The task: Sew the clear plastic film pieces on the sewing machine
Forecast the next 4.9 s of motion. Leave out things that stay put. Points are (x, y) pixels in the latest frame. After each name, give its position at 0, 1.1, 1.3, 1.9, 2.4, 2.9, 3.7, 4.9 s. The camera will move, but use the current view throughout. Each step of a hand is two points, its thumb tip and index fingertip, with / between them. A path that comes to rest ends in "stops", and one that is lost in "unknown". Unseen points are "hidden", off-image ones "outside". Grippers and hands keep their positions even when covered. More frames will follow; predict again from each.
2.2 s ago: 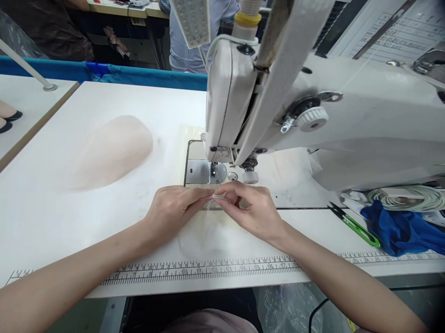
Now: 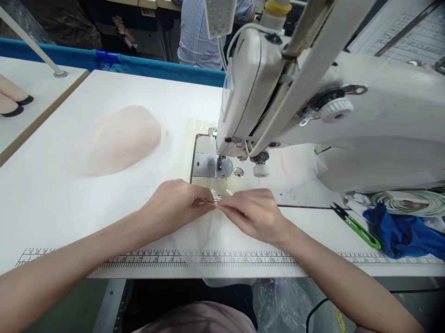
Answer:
translucent film piece: (217, 231) (221, 197) (222, 196) (222, 194) (222, 190) (223, 198) (228, 176) (226, 195)
left hand: (211, 201)/(210, 207) (216, 189)/(227, 178) (215, 190)/(226, 179) (216, 186)/(224, 175) (216, 183)/(224, 173) (214, 211)/(214, 193) (213, 176)/(214, 183) (217, 197)/(211, 202)
right hand: (223, 202)/(221, 205) (231, 180)/(224, 172) (232, 180)/(227, 172) (233, 178)/(227, 169) (234, 176)/(227, 166) (231, 220)/(229, 209) (244, 173)/(241, 182) (235, 193)/(231, 198)

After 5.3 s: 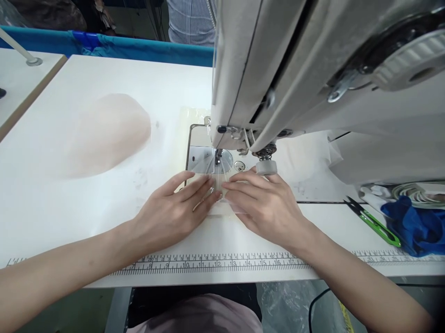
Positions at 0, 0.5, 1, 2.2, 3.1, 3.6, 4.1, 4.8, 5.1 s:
translucent film piece: (220, 185) (219, 177) (217, 175) (219, 174) (217, 169) (217, 168) (217, 167) (214, 170) (215, 170)
left hand: (205, 202)/(219, 191) (208, 186)/(223, 176) (206, 177)/(211, 177) (210, 185)/(220, 178) (208, 180)/(219, 174) (209, 174)/(216, 169) (209, 173)/(219, 168) (205, 176)/(206, 174) (210, 177)/(218, 170)
right hand: (233, 194)/(227, 199) (235, 179)/(224, 179) (229, 177)/(222, 178) (231, 184)/(224, 186) (227, 179)/(221, 176) (227, 175)/(222, 169) (227, 174)/(221, 166) (237, 185)/(221, 187) (233, 180)/(221, 177)

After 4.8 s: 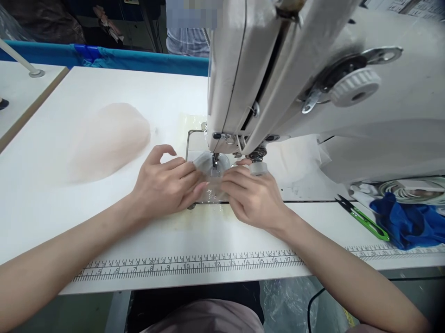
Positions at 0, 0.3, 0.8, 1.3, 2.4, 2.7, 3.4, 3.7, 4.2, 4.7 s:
left hand: (203, 179)/(204, 177) (208, 180)/(215, 173) (217, 198)/(218, 173) (219, 197)/(218, 171) (206, 194)/(214, 183) (207, 191)/(215, 178) (209, 194)/(219, 183) (210, 192)/(216, 177) (212, 192)/(212, 174) (213, 182)/(212, 161)
right hand: (234, 187)/(219, 189) (230, 182)/(219, 180) (226, 175)/(224, 162) (226, 175)/(223, 166) (227, 193)/(220, 194) (228, 188)/(220, 191) (226, 185)/(218, 184) (223, 186)/(216, 181) (222, 184)/(219, 176) (222, 182)/(221, 172)

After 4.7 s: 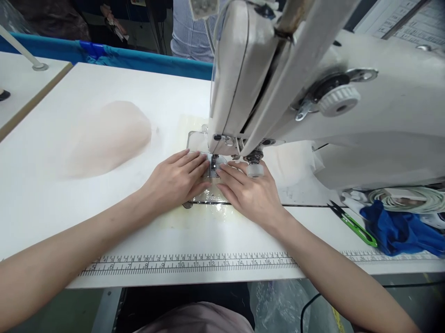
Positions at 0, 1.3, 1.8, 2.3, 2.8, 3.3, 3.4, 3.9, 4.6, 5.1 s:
translucent film piece: hidden (217, 205) (218, 218) (212, 223) (212, 222) (212, 216) stops
left hand: (211, 182)/(212, 161) (194, 181)/(192, 182) (211, 193)/(202, 203) (212, 196)/(207, 195) (207, 195)/(213, 200) (207, 191)/(214, 184) (206, 191)/(214, 183) (207, 190)/(213, 183) (206, 189)/(205, 192) (208, 191)/(205, 196)
right hand: (221, 182)/(220, 173) (247, 177)/(241, 167) (220, 194)/(220, 200) (213, 197)/(215, 196) (219, 197)/(216, 199) (221, 196)/(214, 187) (221, 196)/(215, 189) (222, 197)/(214, 188) (222, 196)/(214, 189) (220, 197)/(216, 192)

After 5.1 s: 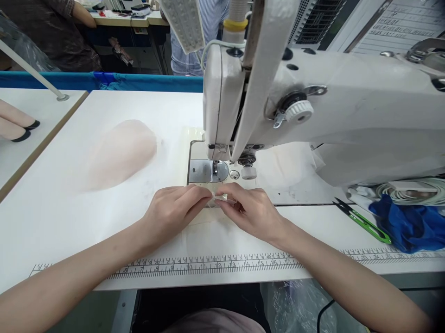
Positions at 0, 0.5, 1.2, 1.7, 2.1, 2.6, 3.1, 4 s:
translucent film piece: (213, 220) (219, 234) (221, 206) (218, 194) (218, 191) (218, 189) stops
left hand: (208, 195)/(206, 201) (216, 211)/(218, 218) (208, 199)/(219, 193) (212, 196)/(220, 186) (212, 195)/(217, 183) (212, 192)/(215, 180) (213, 191)/(220, 183) (212, 187)/(214, 193)
right hand: (221, 200)/(217, 196) (224, 208)/(224, 213) (226, 182)/(219, 178) (223, 185)/(220, 175) (223, 183)/(220, 172) (226, 180)/(221, 171) (230, 187)/(226, 189) (224, 188)/(220, 187)

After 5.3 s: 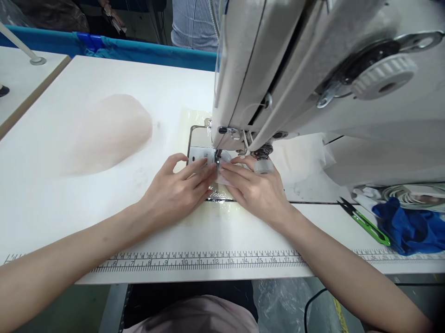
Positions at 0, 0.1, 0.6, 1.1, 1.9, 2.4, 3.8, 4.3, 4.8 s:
translucent film piece: (218, 174) (217, 173) (216, 170) (216, 169) (212, 164) (216, 167) (214, 166) (220, 165) (215, 171)
left hand: (210, 185)/(221, 175) (209, 188)/(219, 177) (206, 187)/(218, 177) (209, 182)/(216, 170) (190, 158)/(193, 150) (216, 190)/(217, 173) (207, 183)/(216, 175) (222, 164)/(213, 163) (206, 193)/(218, 183)
right hand: (228, 178)/(220, 171) (225, 183)/(219, 174) (223, 185)/(219, 176) (222, 182)/(220, 171) (245, 182)/(223, 179) (241, 180)/(224, 182) (228, 177)/(221, 183) (226, 164)/(227, 167) (225, 191)/(219, 184)

